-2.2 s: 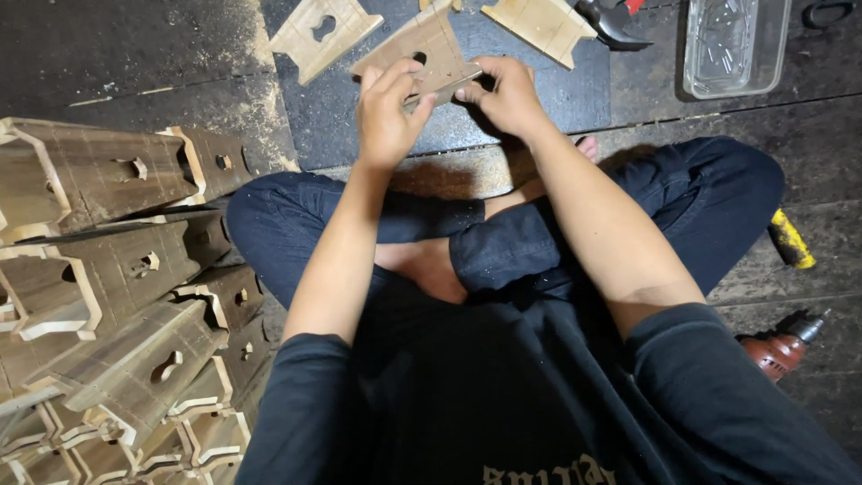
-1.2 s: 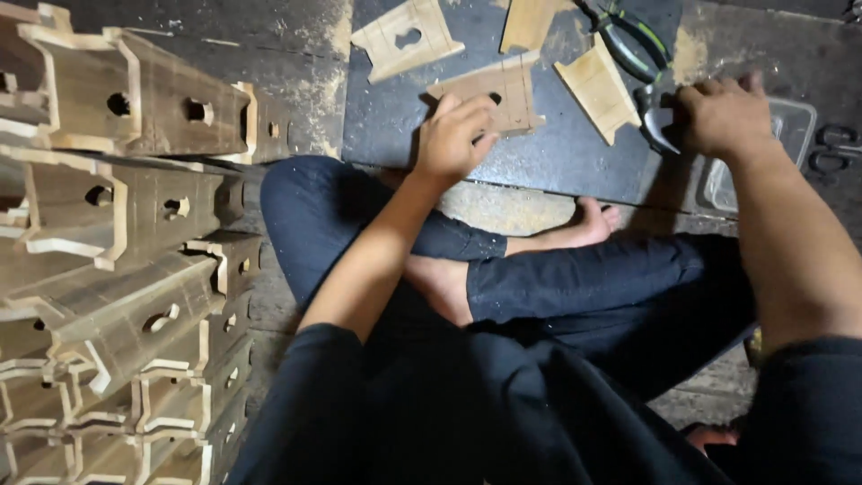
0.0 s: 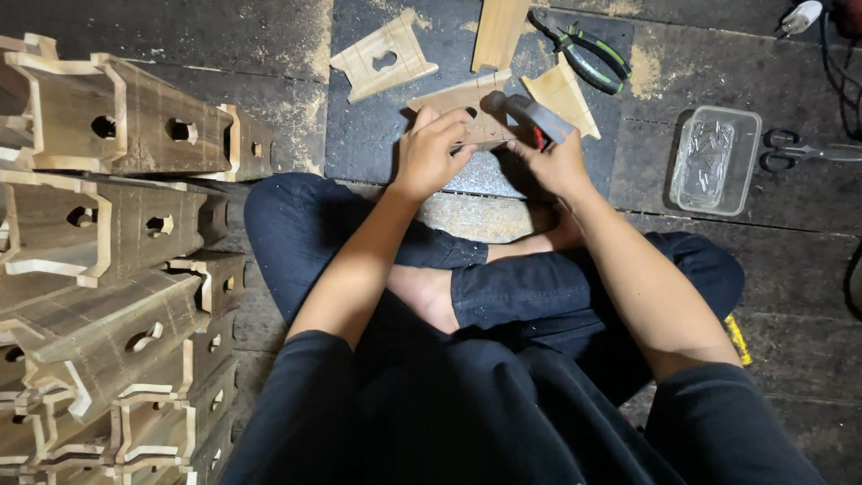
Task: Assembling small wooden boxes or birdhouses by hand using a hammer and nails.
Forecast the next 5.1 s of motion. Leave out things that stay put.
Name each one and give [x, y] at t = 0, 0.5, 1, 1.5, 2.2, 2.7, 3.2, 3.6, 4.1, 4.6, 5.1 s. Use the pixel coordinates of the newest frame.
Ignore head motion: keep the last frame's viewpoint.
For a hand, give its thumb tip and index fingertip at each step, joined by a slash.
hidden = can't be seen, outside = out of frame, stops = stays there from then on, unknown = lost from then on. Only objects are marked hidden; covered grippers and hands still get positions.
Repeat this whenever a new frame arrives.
claw hammer with red and black handle: [539, 131] [520, 142] [542, 131] [525, 145] [523, 129] [524, 132] [513, 143] [542, 134] [530, 127] [507, 154] [548, 140]
right hand: [504, 141]/[517, 116] [515, 154]/[516, 134] [538, 160]/[540, 137] [528, 170]/[535, 165] [512, 151]/[524, 136] [513, 153]/[525, 137] [508, 157]/[519, 153] [545, 164]/[553, 138] [535, 166]/[532, 167] [520, 173]/[526, 185] [540, 161]/[534, 146]

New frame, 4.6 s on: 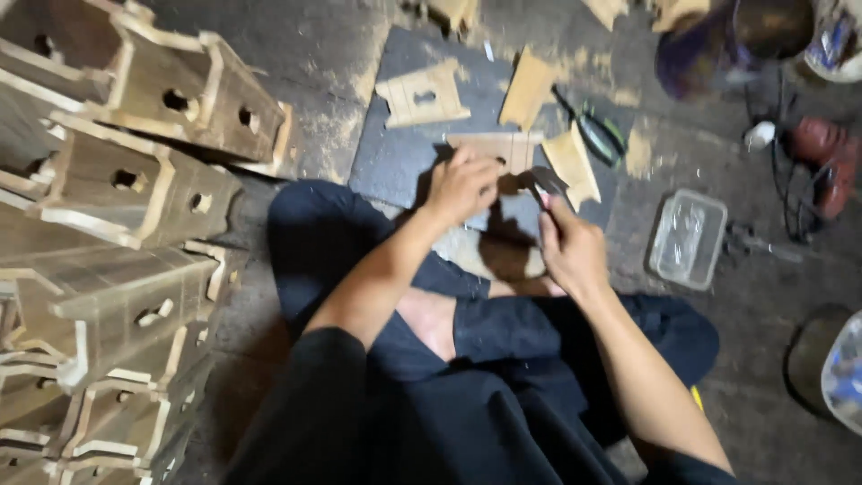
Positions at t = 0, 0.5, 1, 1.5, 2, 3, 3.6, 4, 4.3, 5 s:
claw hammer with red and black handle: [543, 193] [586, 186] [547, 196] [594, 170] [571, 225] [501, 220] stops
brown wooden panel with keyhole: [498, 158] [500, 158] [500, 163] [501, 147] [504, 128] [402, 136] [410, 128] [414, 87] [392, 71] [498, 123]
plain tan wooden side panel: hidden hidden hidden hidden [532, 166] [674, 27] outside outside outside hidden
pale grooved wooden side panel: [571, 163] [571, 163] [571, 163] [571, 163] [571, 163] [571, 163] [577, 167] [549, 107] [555, 102] [531, 156]
left hand: [498, 183]/[491, 183] [499, 183]/[490, 180] [502, 185]/[499, 180] [495, 177]/[493, 178] [509, 155]/[490, 149] [399, 135]/[391, 120] [404, 127]/[395, 112] [412, 125]/[398, 99] [393, 97]/[379, 71] [503, 157]/[502, 140]
right hand: [549, 212]/[551, 224] [572, 204]/[568, 190] [551, 209]/[550, 214] [591, 207]/[580, 225] [563, 232]/[588, 211] [651, 40]/[678, 21] [548, 171]/[573, 127] [555, 126]/[554, 127] [540, 143]/[552, 125] [505, 171]/[511, 161]

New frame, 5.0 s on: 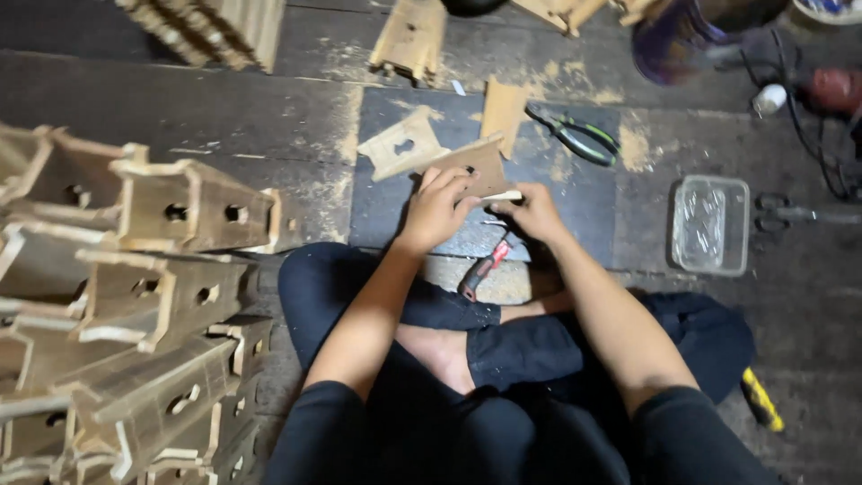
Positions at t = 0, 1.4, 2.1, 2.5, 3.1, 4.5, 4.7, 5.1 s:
claw hammer with red and black handle: [496, 253] [516, 235] [473, 228] [467, 239] [577, 231] [588, 245] stops
brown wooden panel with keyhole: [467, 170] [431, 252] [425, 251] [428, 257] [440, 217] [503, 194] stops
pale grooved wooden side panel: [500, 198] [492, 204] [492, 204] [492, 204] [492, 204] [523, 222] stops
left hand: [479, 200]/[475, 184] [431, 222]/[422, 229] [427, 228]/[423, 235] [427, 225]/[423, 231] [422, 230]/[423, 220] [506, 226]/[501, 213] stops
right hand: [489, 209]/[494, 198] [512, 256]/[522, 230] [471, 254]/[474, 245] [475, 252]/[475, 242] [555, 242]/[573, 213] [512, 223]/[538, 178] [510, 226]/[536, 182] [509, 224]/[532, 187]

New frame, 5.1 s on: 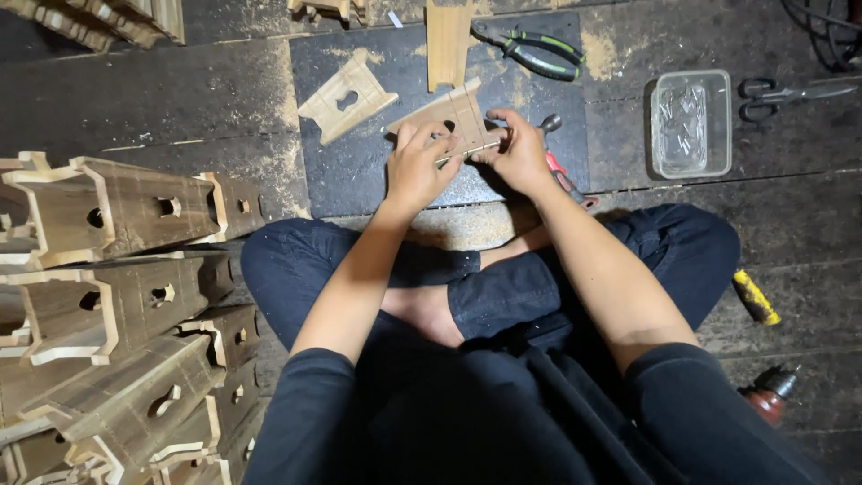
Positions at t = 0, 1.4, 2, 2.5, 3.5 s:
claw hammer with red and black handle: [558, 166] [541, 154] [537, 114] [486, 154] [503, 136]
right hand: [470, 158]/[488, 112] [527, 186]/[552, 143] [552, 151]/[550, 117] [516, 179]/[504, 162] [523, 173]/[513, 174]

